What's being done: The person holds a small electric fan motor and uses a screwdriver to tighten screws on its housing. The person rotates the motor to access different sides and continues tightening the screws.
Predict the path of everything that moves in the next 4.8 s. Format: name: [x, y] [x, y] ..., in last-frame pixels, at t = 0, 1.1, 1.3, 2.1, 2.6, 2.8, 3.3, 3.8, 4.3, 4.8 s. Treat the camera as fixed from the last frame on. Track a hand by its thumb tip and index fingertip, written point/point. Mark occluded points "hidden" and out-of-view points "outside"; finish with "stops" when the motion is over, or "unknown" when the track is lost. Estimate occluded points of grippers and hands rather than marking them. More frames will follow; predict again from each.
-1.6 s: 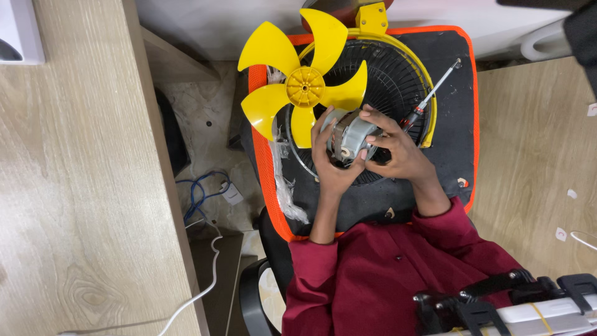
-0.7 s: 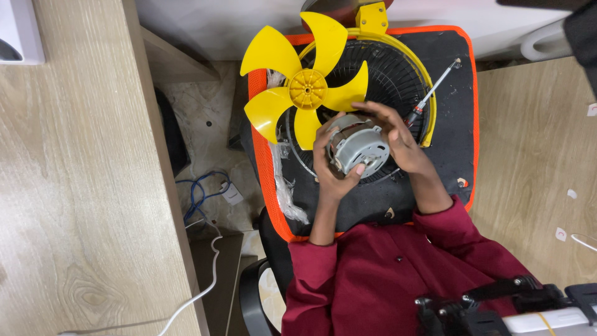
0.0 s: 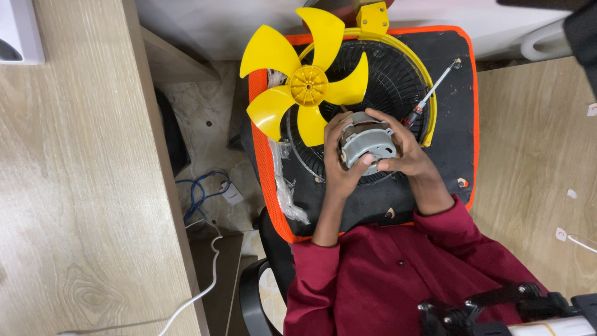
grey metal fan motor: [367, 144] [347, 153] [343, 150] [324, 148] [326, 147] [324, 147] [327, 148] [339, 145] stops
thin silver bolt: hidden hidden hidden hidden hidden hidden [380, 147] [386, 125] [380, 128] [377, 124]
left hand: [373, 155]/[348, 120] [309, 147]/[339, 130] [306, 146]/[330, 123] [287, 155]/[309, 127] [291, 153]/[312, 129] [288, 153]/[310, 129] [291, 156]/[310, 127] [315, 154]/[322, 123] [316, 154]/[321, 123] [308, 150]/[319, 122]
right hand: [380, 168]/[370, 113] [380, 136]/[374, 135] [396, 125]/[382, 118] [349, 178]/[344, 166] [356, 173]/[346, 168] [352, 173]/[345, 166] [375, 133]/[369, 128] [393, 124]/[393, 111] [386, 131]/[388, 120] [390, 122]/[384, 120]

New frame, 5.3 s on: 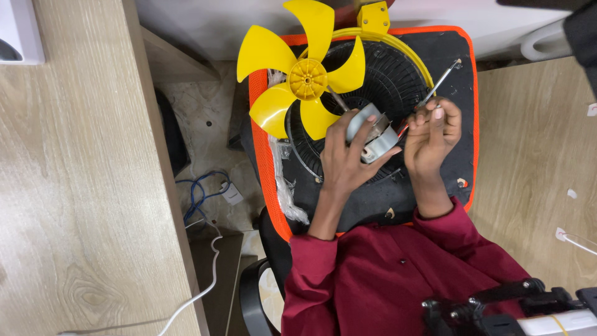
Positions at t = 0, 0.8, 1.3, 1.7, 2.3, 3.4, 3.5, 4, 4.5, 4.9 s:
grey metal fan motor: [371, 133] [397, 88] [399, 85] [396, 90] stops
thin silver bolt: [437, 106] [442, 108] [435, 104] [398, 122] [378, 133] stops
left hand: [398, 149]/[371, 115] [419, 99]/[405, 51] [429, 101]/[406, 49] [385, 131]/[384, 107] [371, 136]/[373, 128] [370, 134]/[374, 124] [372, 134]/[375, 124] [372, 132]/[374, 124] [376, 139]/[377, 127] [375, 135]/[378, 128]
right hand: [439, 112]/[441, 103] [441, 113]/[445, 105] [436, 110]/[439, 102] [400, 121]/[400, 115] [385, 132]/[382, 124] [381, 131]/[378, 130] stops

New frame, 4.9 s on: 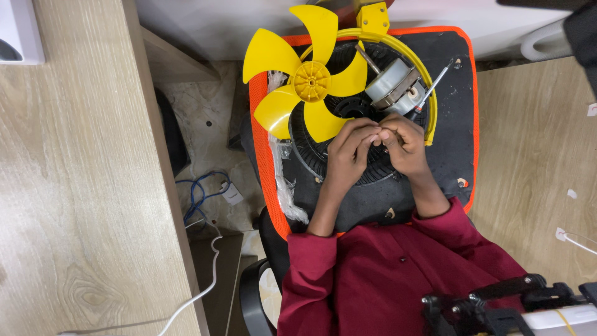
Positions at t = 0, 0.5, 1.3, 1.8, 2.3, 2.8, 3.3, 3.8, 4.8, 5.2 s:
left hand: [374, 134]/[377, 126] [375, 132]/[374, 124] [376, 133]/[372, 126] [375, 134]/[368, 123] [372, 133]/[376, 126] [371, 128]/[368, 125] [361, 131]/[363, 129] [363, 133]/[368, 133] [373, 134]/[366, 118] [375, 137]/[367, 118]

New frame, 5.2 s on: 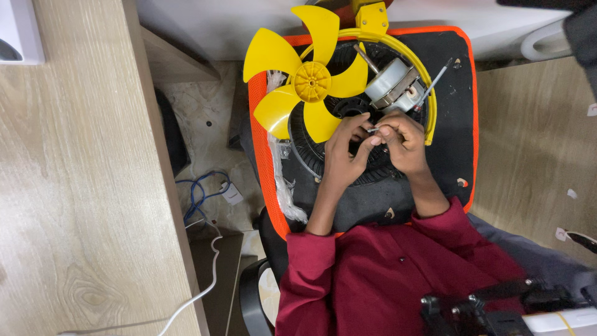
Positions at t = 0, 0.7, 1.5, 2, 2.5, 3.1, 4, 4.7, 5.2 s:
thin silver bolt: [374, 130] [375, 130] [374, 131] [375, 131] [374, 131] [375, 131] [436, 106] [434, 79] [433, 79]
left hand: [376, 137]/[368, 119] [373, 132]/[370, 126] [374, 132]/[369, 124] [374, 135]/[371, 119] [378, 141]/[366, 120] [371, 132]/[370, 126] [348, 127]/[358, 120] [380, 81]/[364, 68] [386, 89]/[378, 83]
right hand: [381, 128]/[377, 127] [382, 130]/[377, 129] [383, 128]/[378, 128] [383, 129]/[377, 127] [383, 127]/[379, 127] [382, 128]/[377, 128] [445, 112]/[445, 107] [385, 119]/[435, 74] [385, 121]/[429, 77]

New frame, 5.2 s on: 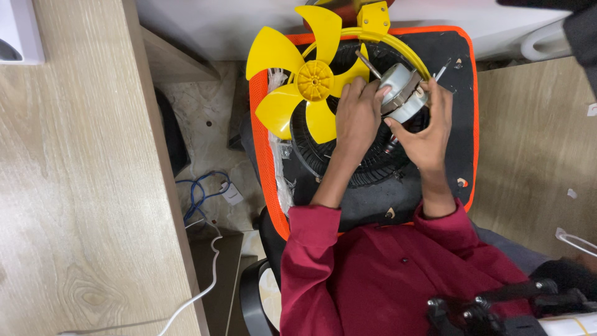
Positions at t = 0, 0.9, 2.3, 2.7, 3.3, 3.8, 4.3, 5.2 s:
grey metal fan motor: [401, 92] [370, 111] [361, 108] stops
thin silver bolt: [435, 79] [392, 94] [373, 121] [371, 122] [369, 120] [364, 116] stops
left hand: [387, 89]/[380, 83] [372, 119]/[366, 99] [365, 123]/[358, 102] stops
right hand: [387, 122]/[431, 77] [365, 139]/[389, 96] [384, 124]/[380, 123] [382, 131]/[376, 131] [386, 130]/[376, 126] [370, 125]/[370, 120] [372, 118]/[371, 102] [379, 120]/[366, 99]

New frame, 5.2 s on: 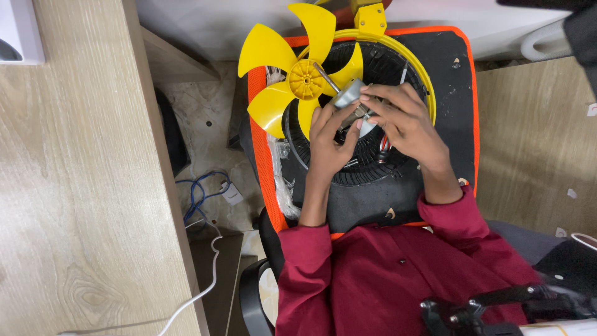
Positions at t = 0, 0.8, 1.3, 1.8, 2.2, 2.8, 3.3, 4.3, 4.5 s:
grey metal fan motor: [355, 106] [359, 117] [360, 119] [359, 117] [357, 116] [361, 116] [362, 121] stops
left hand: [360, 123]/[356, 102] [358, 132]/[356, 118] [366, 130]/[365, 111] [336, 125]/[336, 102] [379, 146]/[360, 106] [368, 133]/[362, 107] [365, 131]/[365, 114] stops
right hand: [376, 119]/[364, 98] [366, 127]/[369, 116] [374, 125]/[375, 113] [390, 122]/[390, 114] [378, 139]/[370, 135] [400, 115]/[404, 110] [382, 113]/[383, 105] [371, 116]/[368, 111] [369, 114]/[364, 112]

